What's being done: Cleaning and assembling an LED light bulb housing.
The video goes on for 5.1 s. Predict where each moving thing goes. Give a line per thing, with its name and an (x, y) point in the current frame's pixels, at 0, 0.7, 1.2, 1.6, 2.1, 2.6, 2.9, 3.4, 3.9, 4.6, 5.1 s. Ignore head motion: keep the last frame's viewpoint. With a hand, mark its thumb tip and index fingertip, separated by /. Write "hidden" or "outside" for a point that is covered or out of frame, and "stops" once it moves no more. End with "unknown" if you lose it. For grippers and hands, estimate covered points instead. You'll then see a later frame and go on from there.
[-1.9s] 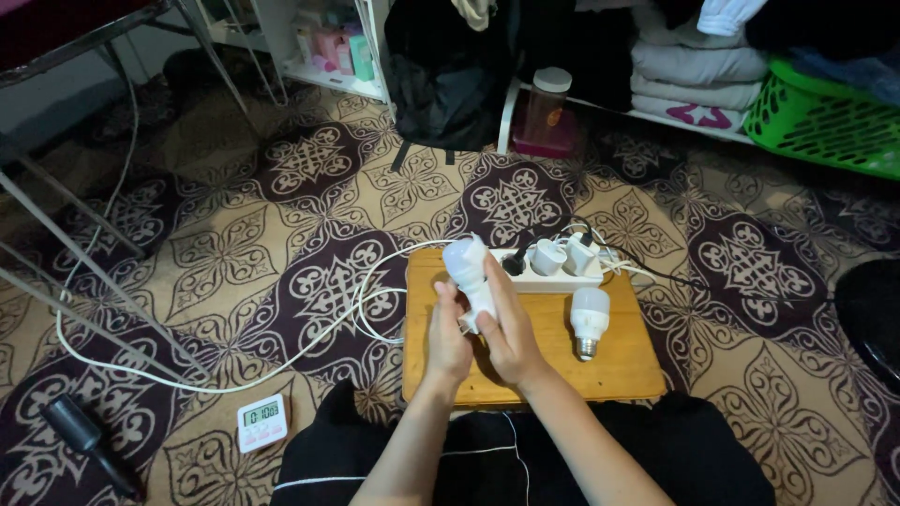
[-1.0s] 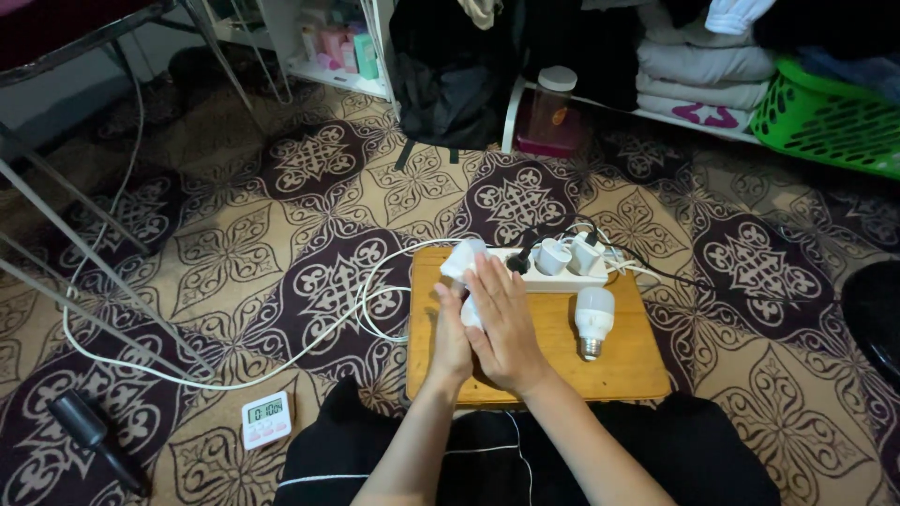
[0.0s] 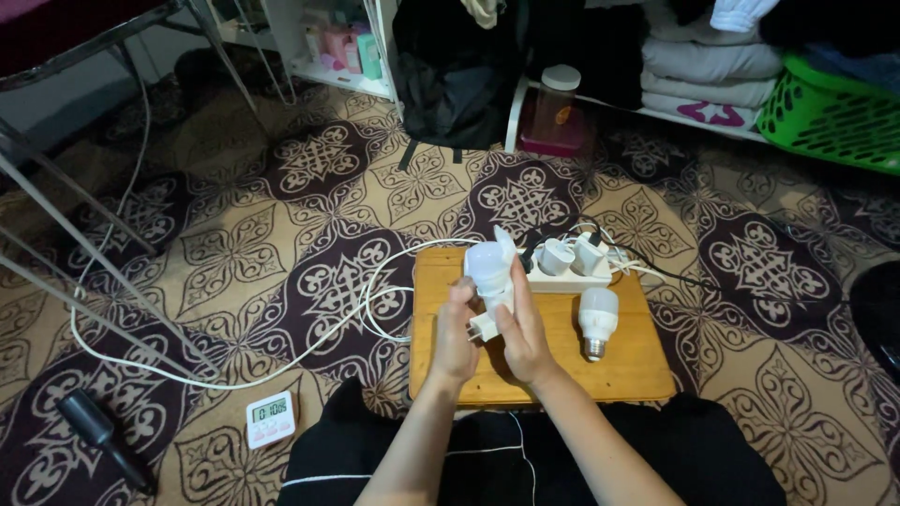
white cleaning tissue: (505, 260) (477, 271) (473, 267) (493, 273) (496, 270) (498, 270) (473, 273) (474, 269) (489, 266) stops
left hand: (453, 290)/(491, 272) (466, 282)/(481, 268) (476, 285)/(487, 268) (484, 287)/(487, 268) (486, 287)/(489, 266) (482, 287)/(493, 271) (477, 288)/(493, 278) (485, 291)/(497, 279) (499, 296)/(502, 285) (506, 304)/(500, 286) (480, 291)/(493, 273)
right hand: (498, 308)/(513, 256) (481, 320)/(489, 265) (475, 332)/(485, 268) (483, 315)/(507, 260) (485, 314)/(506, 262) (490, 316)/(508, 260) (478, 324)/(487, 269) (474, 332)/(483, 274) (489, 325)/(502, 268) (490, 327)/(506, 268) (492, 329)/(513, 260)

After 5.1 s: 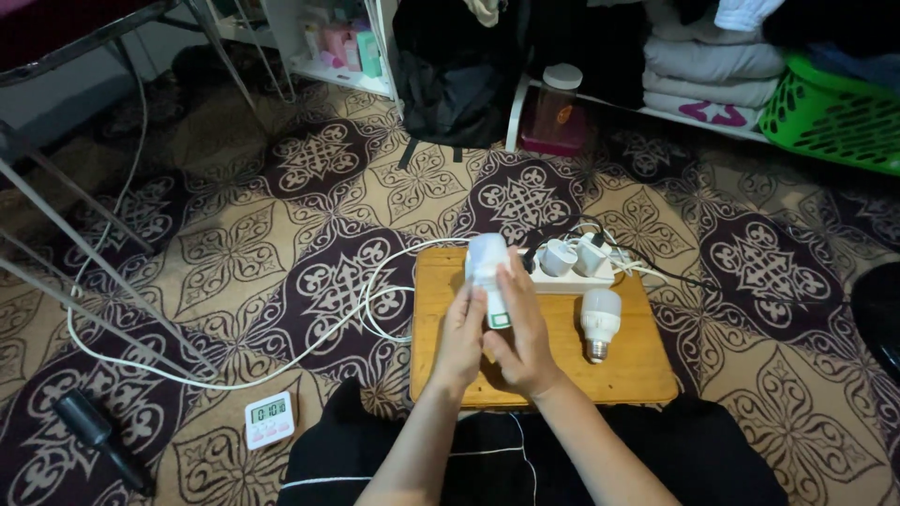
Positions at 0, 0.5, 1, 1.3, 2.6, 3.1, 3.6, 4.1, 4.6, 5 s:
LED bulb in white plug-in socket adapter: (491, 278) (483, 274) (472, 268) (467, 272) (481, 266) (467, 266) (486, 269) (507, 268) (511, 252) (506, 253)
white cleaning tissue: (495, 263) (499, 254) (539, 271) (488, 312) (490, 319) (492, 316) (511, 291) (531, 274) (534, 269) (530, 277)
left hand: (479, 290)/(492, 272) (464, 283)/(486, 270) (468, 280)/(482, 266) (479, 288)/(476, 263) (482, 289)/(484, 269) (468, 283)/(476, 270) (491, 294)/(489, 277) (508, 296)/(509, 275) (502, 279)/(514, 270) (505, 283)/(515, 274)
right hand: (491, 328)/(512, 259) (495, 325)/(511, 265) (524, 295)/(532, 272) (503, 302)/(497, 270) (501, 301)/(493, 280) (506, 304)/(501, 267) (521, 291)/(518, 269) (533, 293)/(517, 291) (523, 313)/(523, 282) (527, 306)/(528, 275)

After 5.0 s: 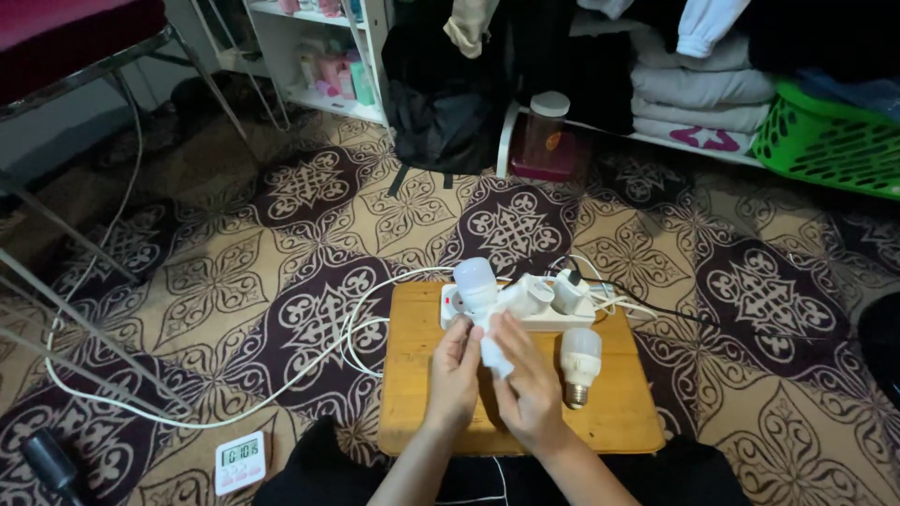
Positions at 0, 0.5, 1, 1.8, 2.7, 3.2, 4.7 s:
LED bulb in white plug-in socket adapter: (481, 299) (485, 300) (484, 300) (459, 299) (481, 302) (495, 310) (480, 303)
white cleaning tissue: (502, 329) (500, 331) (502, 328) (527, 320) (501, 338) (518, 353) (523, 361)
left hand: (479, 332)/(491, 321) (484, 332)/(495, 319) (488, 335)/(496, 320) (456, 324)/(475, 306) (476, 328)/(488, 315) (477, 329)/(496, 320) (455, 323)/(477, 305)
right hand: (499, 360)/(500, 328) (497, 362)/(502, 323) (497, 359)/(506, 323) (525, 361)/(523, 333) (500, 357)/(503, 318) (506, 356)/(506, 338) (522, 354)/(520, 334)

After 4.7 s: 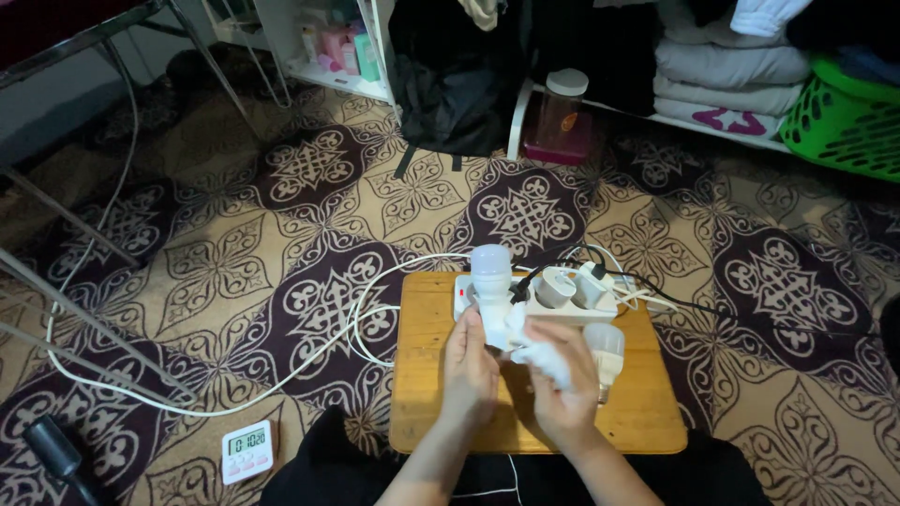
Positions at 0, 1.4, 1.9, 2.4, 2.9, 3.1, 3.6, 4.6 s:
LED bulb in white plug-in socket adapter: (495, 295) (499, 334) (493, 317) (495, 308) (518, 302) (514, 302) (519, 308) (511, 301)
white cleaning tissue: (543, 358) (567, 344) (560, 343) (572, 353) (580, 340) (553, 350) (548, 365) (530, 350)
left hand: (469, 316)/(492, 297) (525, 344)/(501, 317) (513, 334)/(492, 303) (519, 335)/(503, 299) (516, 334)/(510, 300) (513, 331)/(499, 295) (508, 332)/(502, 296) (502, 325)/(509, 298)
right hand: (541, 351)/(539, 330) (546, 339)/(548, 331) (540, 339)/(540, 333) (543, 337)/(543, 324) (579, 346)/(582, 314) (563, 360)/(542, 329) (541, 364)/(530, 345) (546, 372)/(538, 323)

